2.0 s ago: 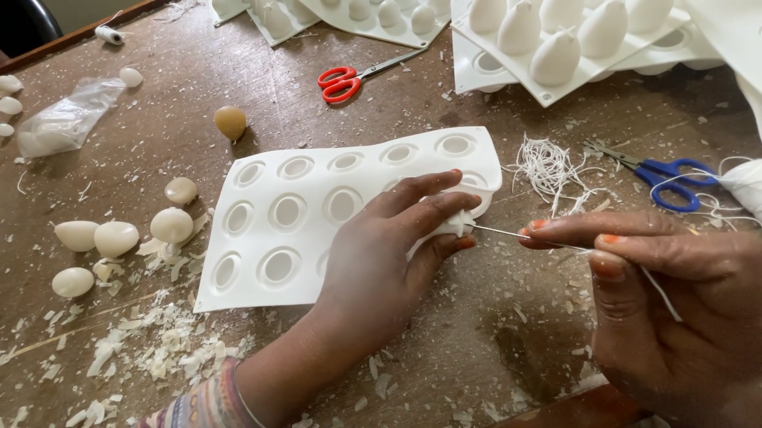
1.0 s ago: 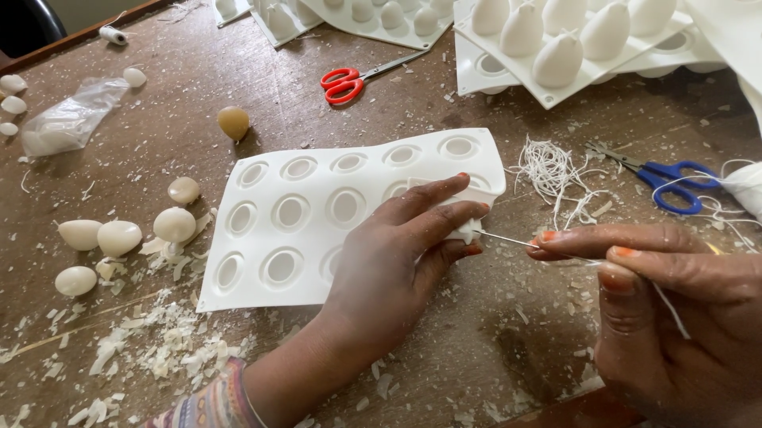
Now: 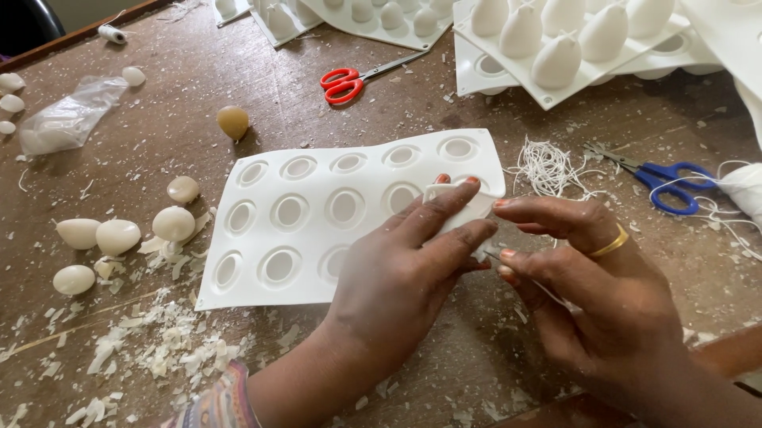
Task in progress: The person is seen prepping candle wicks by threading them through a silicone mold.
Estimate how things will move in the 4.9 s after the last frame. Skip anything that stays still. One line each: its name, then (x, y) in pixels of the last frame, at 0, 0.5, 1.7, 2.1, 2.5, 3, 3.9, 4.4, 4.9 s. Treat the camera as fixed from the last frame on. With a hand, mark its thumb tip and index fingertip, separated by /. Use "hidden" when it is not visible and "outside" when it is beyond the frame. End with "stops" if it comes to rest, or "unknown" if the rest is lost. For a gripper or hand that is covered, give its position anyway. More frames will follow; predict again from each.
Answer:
white silicone mold: (346, 214) (350, 217) (354, 220) (353, 221) (351, 221) (342, 216) (342, 231) stops
long metal needle: (495, 257) (462, 235) (498, 220) (512, 190) (553, 176) (615, 154) (494, 262) (465, 285) (460, 278)
white wick string: (550, 294) (514, 299) hidden (483, 312) hidden hidden hidden hidden hidden
left hand: (462, 259)/(487, 221) (454, 263)/(448, 177) (443, 288)/(475, 264) (439, 287)/(481, 267) (451, 303)/(481, 279) (430, 326)/(459, 277) (511, 354)/(533, 346) (465, 258)/(449, 194) (458, 253)/(469, 234)
right hand: (508, 275)/(509, 260) (592, 234)/(571, 234) (497, 182)/(489, 197) (536, 130)/(526, 150) (553, 144)/(538, 149) (621, 110)/(579, 123) (515, 220)/(466, 230) (560, 249)/(544, 247) (572, 225)/(571, 210)

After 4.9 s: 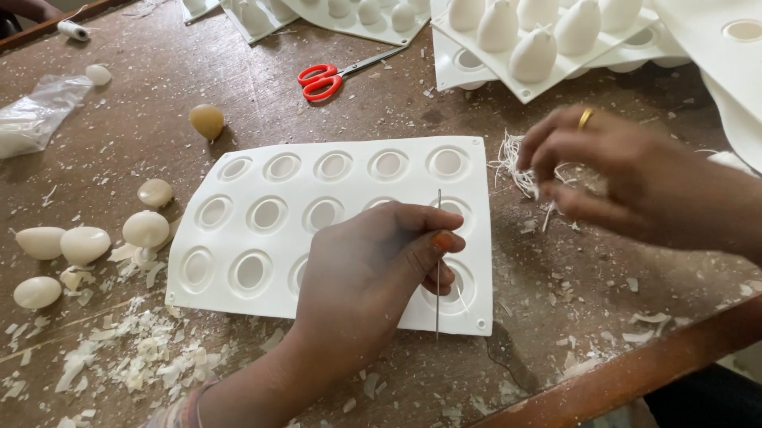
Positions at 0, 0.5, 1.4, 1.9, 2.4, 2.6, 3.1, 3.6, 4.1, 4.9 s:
long metal needle: (438, 264) (369, 245) (358, 248) (366, 255) (368, 234) (373, 233) (375, 236) (374, 236) (375, 236) (366, 229)
white wick string: hidden (386, 205) (412, 204) (395, 216) (389, 194) (394, 183) (390, 177) stops
left hand: (435, 239)/(446, 221) (364, 216)/(375, 207) (372, 210)/(377, 218) (379, 218)/(384, 219) (372, 213)/(383, 207) (377, 215)/(376, 208) (380, 220)/(375, 211) (379, 219)/(375, 210) (380, 219)/(376, 211) (369, 209)/(379, 203)
right hand: (546, 210)/(544, 196) (412, 203)/(402, 197) (562, 212)/(530, 192) (414, 229)/(393, 197) (411, 205)/(394, 200) (411, 188)/(396, 183) (413, 184)/(396, 174) (408, 194)/(399, 182) (397, 195)/(394, 185) (406, 186)/(394, 178)

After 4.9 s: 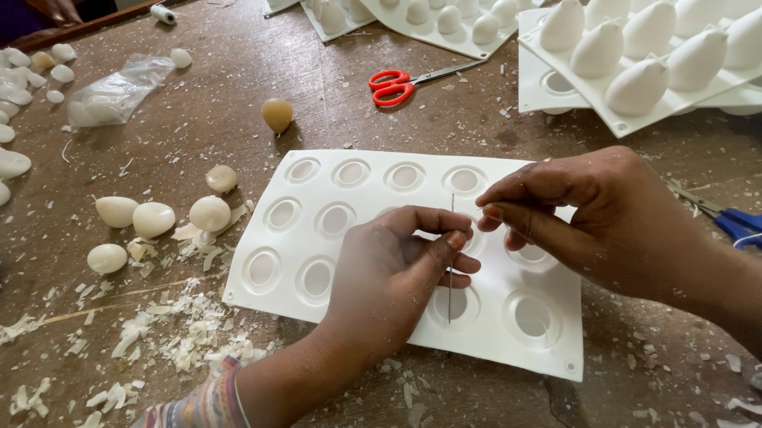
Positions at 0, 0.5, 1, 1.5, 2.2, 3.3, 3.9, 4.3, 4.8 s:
long metal needle: (451, 258) (463, 238) (463, 244) (458, 264) stops
white wick string: (479, 208) (471, 235) (466, 241) (515, 213) (520, 207) stops
left hand: (461, 239)/(467, 232) (458, 239)/(465, 243) (455, 235)/(465, 264) (456, 249)/(473, 239) (459, 257)/(469, 243) stops
right hand: (501, 219)/(487, 208) (489, 257)/(474, 234) (484, 258)/(473, 246) (499, 227)/(499, 220) (495, 220)/(497, 213) stops

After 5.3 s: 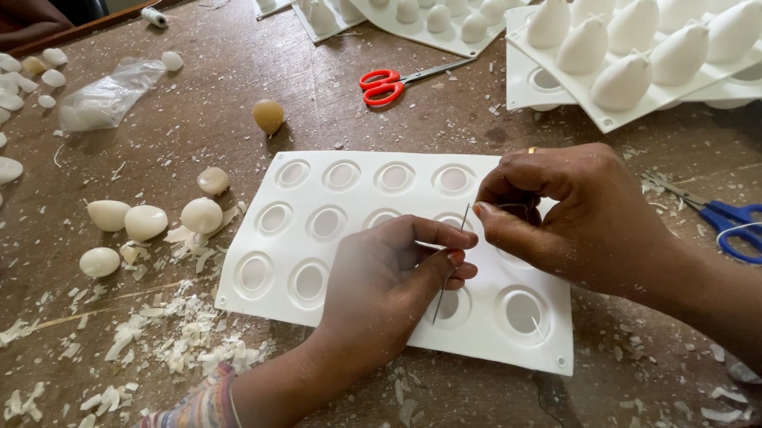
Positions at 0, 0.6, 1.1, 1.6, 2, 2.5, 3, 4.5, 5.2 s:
white silicone mold: (389, 243) (389, 243) (389, 243) (389, 243) (389, 243) (393, 241) (371, 239) stops
long metal needle: (450, 264) (450, 263) (450, 263) (459, 258) (482, 253) (585, 52) (504, 177) (531, 235) (493, 235)
white wick string: (536, 326) (536, 326) (536, 326) (536, 326) (536, 326) hidden hidden (522, 271) (509, 280)
white wick string: (507, 206) (493, 221) (474, 236) (491, 221) (496, 272) (657, 109) hidden (544, 225) (529, 233)
left hand: (450, 256)/(460, 243) (447, 255)/(461, 244) (450, 257)/(461, 248) (452, 263)/(461, 251) (467, 270)/(470, 254) (602, 307)/(541, 203) (427, 233)/(438, 215) (468, 258)/(476, 200) (461, 253)/(469, 191)
right hand: (482, 214)/(484, 210) (499, 190)/(481, 182) (488, 218)/(472, 215) (538, 238)/(543, 236) (498, 265)/(476, 252) (664, 46)/(639, 55) (604, 155)/(596, 166) (601, 257)/(613, 252) (514, 266)/(521, 241)

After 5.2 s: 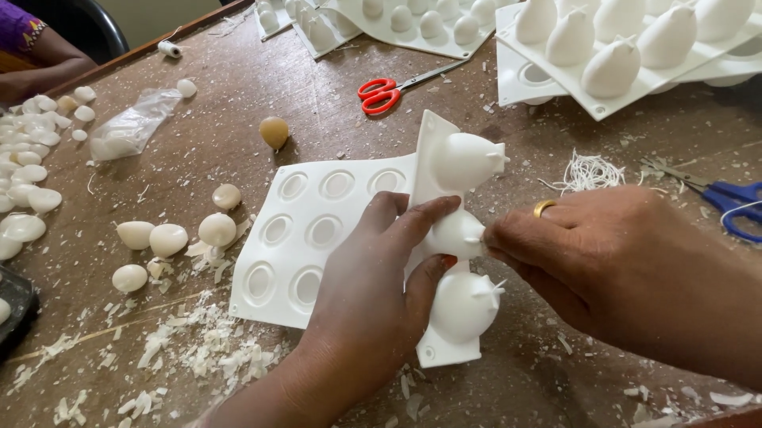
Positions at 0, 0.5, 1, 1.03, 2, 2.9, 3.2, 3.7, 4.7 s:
white silicone mold: (366, 245) (367, 247) (369, 245) (368, 245) (396, 233) (416, 238) (409, 237) (415, 233) (398, 206)
long metal needle: (482, 240) hidden hidden hidden (477, 238) (531, 240) (523, 221) (528, 179) (540, 136)
white wick string: (499, 285) (509, 279) (506, 276) (506, 276) (550, 319) (535, 325) (495, 320) (491, 320) hidden
white wick string: (521, 236) (506, 245) (508, 253) (507, 252) (551, 295) (516, 241) hidden hidden hidden
left hand: (448, 260)/(453, 198) (449, 259)/(454, 204) (448, 255)/(453, 201) (448, 255)/(453, 202) (498, 292)/(517, 249) (507, 279)/(507, 256) (447, 256)/(512, 241) (444, 263)/(517, 256) (475, 221)/(489, 184)
right hand: (505, 271)/(510, 245) (555, 268)/(542, 254) (537, 277)/(525, 253) (533, 278)/(526, 253) (495, 187)/(488, 160) (510, 234)/(522, 230) (489, 197)/(512, 192) (506, 126)/(532, 135) (584, 48)/(570, 70)

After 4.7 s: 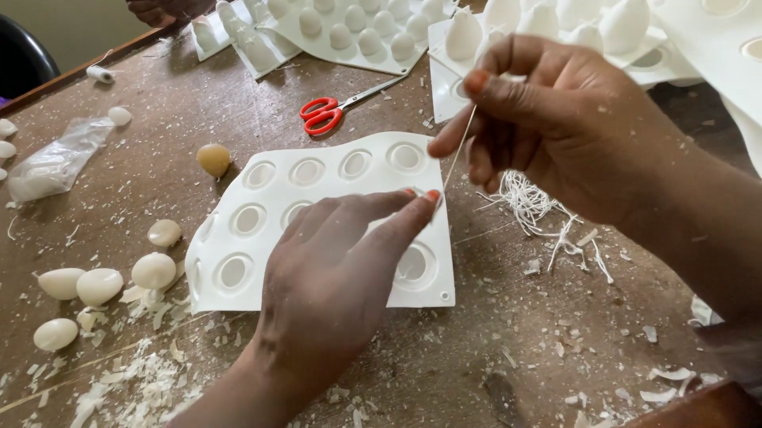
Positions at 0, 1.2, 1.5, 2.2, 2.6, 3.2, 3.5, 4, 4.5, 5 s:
long metal needle: (458, 149) (364, 203) (374, 210) (389, 217) (400, 232) (412, 264) (426, 255) (403, 225) (388, 209) (380, 223)
white wick string: hidden hidden (477, 136) (482, 188) (453, 210) (454, 146) (486, 138) (433, 220) (412, 209) (432, 191)
tangled bunch of white wicks: (526, 200) (488, 193) (502, 178) (514, 220) stops
left hand: (402, 237)/(413, 198) (362, 200)/(352, 134) (370, 207)/(387, 191) (394, 214)/(405, 198) (417, 233)/(412, 215) (435, 249)/(428, 249) (445, 276)/(443, 248) (428, 240)/(422, 206) (404, 211)/(398, 219) (391, 202)/(397, 205)
right hand: (485, 66)/(478, 86) (481, 181)/(487, 177) (496, 143)/(497, 143) (486, 190)/(487, 189) (456, 207)/(446, 207) (469, 97)/(465, 109) (475, 90)/(468, 101) (437, 210)/(388, 146) (428, 226)/(407, 209) (442, 198)/(435, 195)

